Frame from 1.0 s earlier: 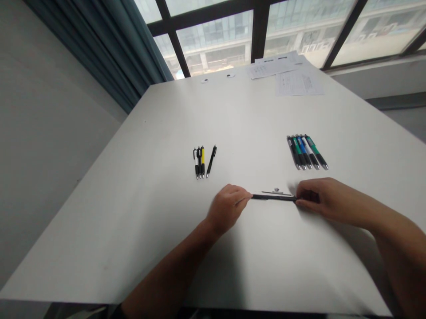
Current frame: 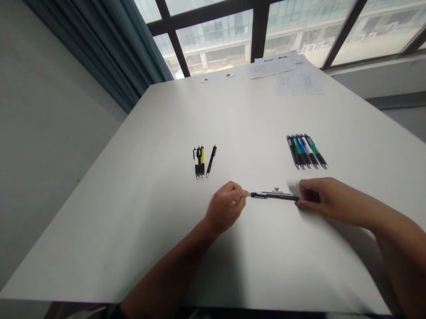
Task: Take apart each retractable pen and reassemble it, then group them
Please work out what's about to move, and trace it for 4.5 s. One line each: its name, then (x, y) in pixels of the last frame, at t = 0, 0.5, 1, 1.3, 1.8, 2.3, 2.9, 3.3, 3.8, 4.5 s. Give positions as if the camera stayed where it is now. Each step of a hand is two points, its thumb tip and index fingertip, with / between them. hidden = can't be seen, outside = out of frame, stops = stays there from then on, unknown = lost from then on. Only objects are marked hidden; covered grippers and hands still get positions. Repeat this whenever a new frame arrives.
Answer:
black retractable pen: (274, 196) (274, 196) (274, 196) (274, 196) (274, 196) (265, 203) (249, 205) (252, 216) (251, 218) (252, 221)
thin ink refill: (277, 192) (277, 192) (277, 192) (277, 192) (277, 192) (277, 192) (284, 193) (295, 176) (294, 192) (296, 189)
left hand: (242, 196)/(250, 196) (239, 195)/(241, 195) (241, 204)/(231, 216) (244, 206)/(232, 218) (245, 204)/(238, 208) (258, 208)/(260, 204) (256, 213)/(253, 202) (260, 220)/(250, 222) (259, 223)/(252, 222) (261, 227)/(254, 226)
right hand: (299, 204)/(310, 206) (299, 203)/(301, 201) (298, 203)/(300, 202) (301, 212)/(323, 217) (297, 203)/(299, 202) (288, 203)/(293, 206) (298, 203)/(306, 204) (310, 190)/(308, 183) (313, 178)/(310, 179) (309, 176)/(311, 181)

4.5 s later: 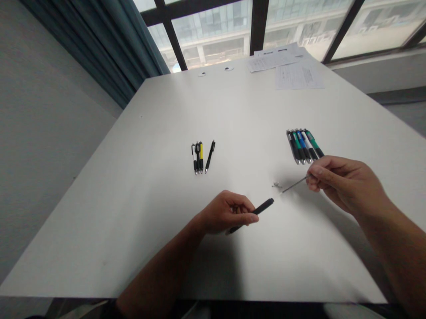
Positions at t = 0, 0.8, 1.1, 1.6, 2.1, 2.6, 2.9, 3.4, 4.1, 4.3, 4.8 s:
thin ink refill: (296, 183) (283, 198) hidden hidden hidden hidden hidden hidden hidden hidden hidden
silver pen tip cone: (276, 184) (276, 184) (276, 184) (276, 184) (276, 184) (276, 184) (276, 184) (276, 184) (276, 184) (278, 186) (284, 191)
small pen spring: (274, 186) (274, 186) (274, 186) (274, 186) (274, 186) (276, 187) (283, 182) (282, 194) (280, 195) hidden hidden
left hand: (261, 221)/(253, 220) (264, 221)/(258, 220) (265, 220)/(257, 220) (268, 218)/(259, 218) (265, 214)/(256, 215) (263, 213)/(255, 215) (263, 216)/(255, 216) stops
right hand: (309, 170)/(311, 175) (279, 210)/(274, 194) (278, 197)/(284, 205) (279, 203)/(284, 205) (285, 188)/(286, 192) (282, 192)/(286, 195) (289, 188)/(290, 191) (290, 193)/(290, 196) (284, 188)/(275, 178) (280, 192)/(275, 194) (285, 193)/(282, 191)

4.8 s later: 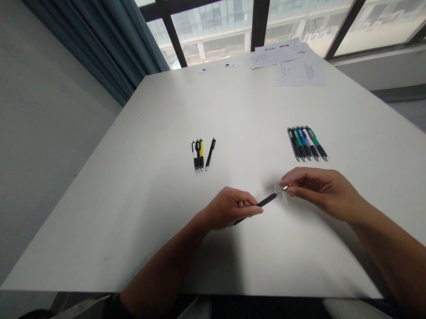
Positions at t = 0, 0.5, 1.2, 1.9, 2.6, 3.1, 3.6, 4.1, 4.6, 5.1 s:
black retractable pen: (256, 207) (256, 207) (257, 208) (259, 210) (255, 211) (265, 179) (251, 188) (249, 203) (243, 191) (247, 190)
silver pen tip cone: (284, 189) (282, 191) (278, 196) (280, 199) hidden hidden hidden hidden hidden hidden
left hand: (264, 213)/(257, 214) (264, 212)/(257, 215) (265, 213)/(257, 216) (266, 217)/(257, 218) (265, 220)/(251, 218) (243, 183)/(245, 178) (228, 172)/(235, 169) (250, 185)/(252, 169) (240, 177)/(235, 165) (240, 175)/(229, 170)
right hand: (285, 191)/(281, 188) (282, 193)/(279, 189) (275, 193)/(288, 206) (277, 196)/(289, 210) (271, 205)/(291, 213) (288, 174)/(300, 190) (272, 205)/(284, 219) (257, 234)/(263, 250) (259, 220)/(273, 234) (258, 213)/(276, 222)

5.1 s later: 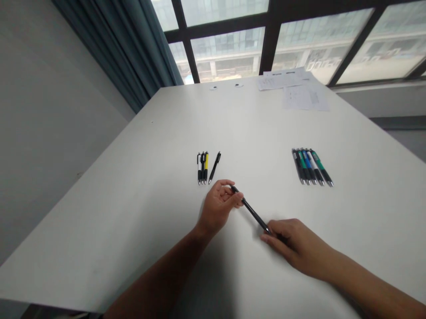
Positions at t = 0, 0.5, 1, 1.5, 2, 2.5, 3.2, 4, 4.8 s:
black retractable pen: (251, 210) (255, 204) (254, 203) (263, 190) (291, 167) stops
black retractable pen: (215, 167) (215, 167) (215, 167) (215, 167) (215, 167) (215, 167) (224, 172) (263, 192) (261, 195)
left hand: (244, 192)/(233, 186) (234, 183)/(233, 189) (231, 181)/(229, 195) (226, 176)/(225, 183) (226, 177)/(227, 186) (235, 185)/(229, 189) (214, 180)/(215, 180) (234, 192)/(233, 189) (230, 190)/(231, 197)
right hand: (261, 235)/(279, 247) (269, 222)/(281, 237) (271, 219)/(276, 228) (278, 209)/(286, 222) (296, 185)/(301, 195) (296, 180)/(300, 192) (285, 195)/(299, 210) (292, 195)/(291, 191) (290, 197)/(290, 206)

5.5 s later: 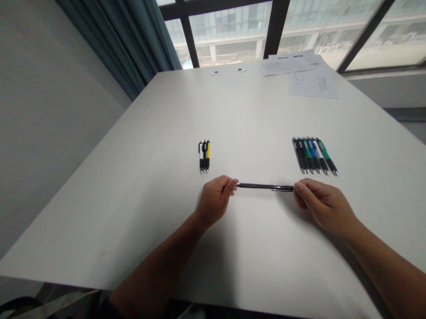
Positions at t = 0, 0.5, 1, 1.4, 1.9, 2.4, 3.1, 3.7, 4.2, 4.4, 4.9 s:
black retractable pen: (266, 187) (266, 189) (267, 191) (267, 187) (267, 186) (265, 185) (274, 191) (242, 212) (244, 224) (244, 223) (242, 205)
left hand: (235, 179)/(234, 192) (237, 181)/(232, 198) (237, 181)/(230, 204) (240, 183)/(237, 197) (241, 184)/(239, 191) (242, 188)/(239, 186) (249, 196)/(245, 196) (275, 230)/(261, 221) (264, 226)/(247, 227) (265, 223)/(247, 225) (262, 202)/(254, 222)

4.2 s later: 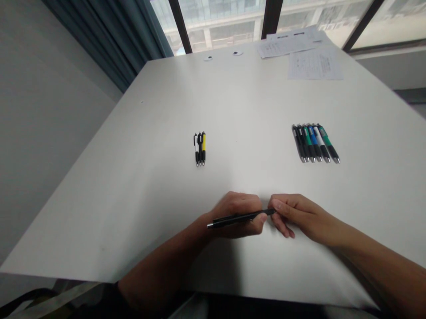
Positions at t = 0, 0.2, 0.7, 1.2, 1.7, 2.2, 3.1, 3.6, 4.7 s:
black retractable pen: (241, 218) (241, 217) (239, 198) (242, 194) (240, 194) (238, 191) (233, 187) (233, 187) (219, 177)
silver pen tip cone: hidden hidden (271, 198) (274, 195) (273, 194) (279, 192) (277, 181) (281, 184) (281, 184)
left hand: (262, 218)/(245, 219) (263, 215)/(245, 218) (260, 194)/(252, 214) (261, 191)/(253, 216) (260, 190)/(260, 216) (256, 187)/(270, 200) (249, 183)/(265, 192) (250, 184)/(265, 193) (239, 170)/(248, 181)
right hand: (270, 201)/(283, 230) (270, 201)/(284, 228) (271, 198)/(270, 212) (273, 199)/(271, 195) (273, 196)/(272, 199) (274, 197)/(272, 194) (285, 189)/(272, 185) (283, 189)/(273, 179) (304, 178)/(306, 181)

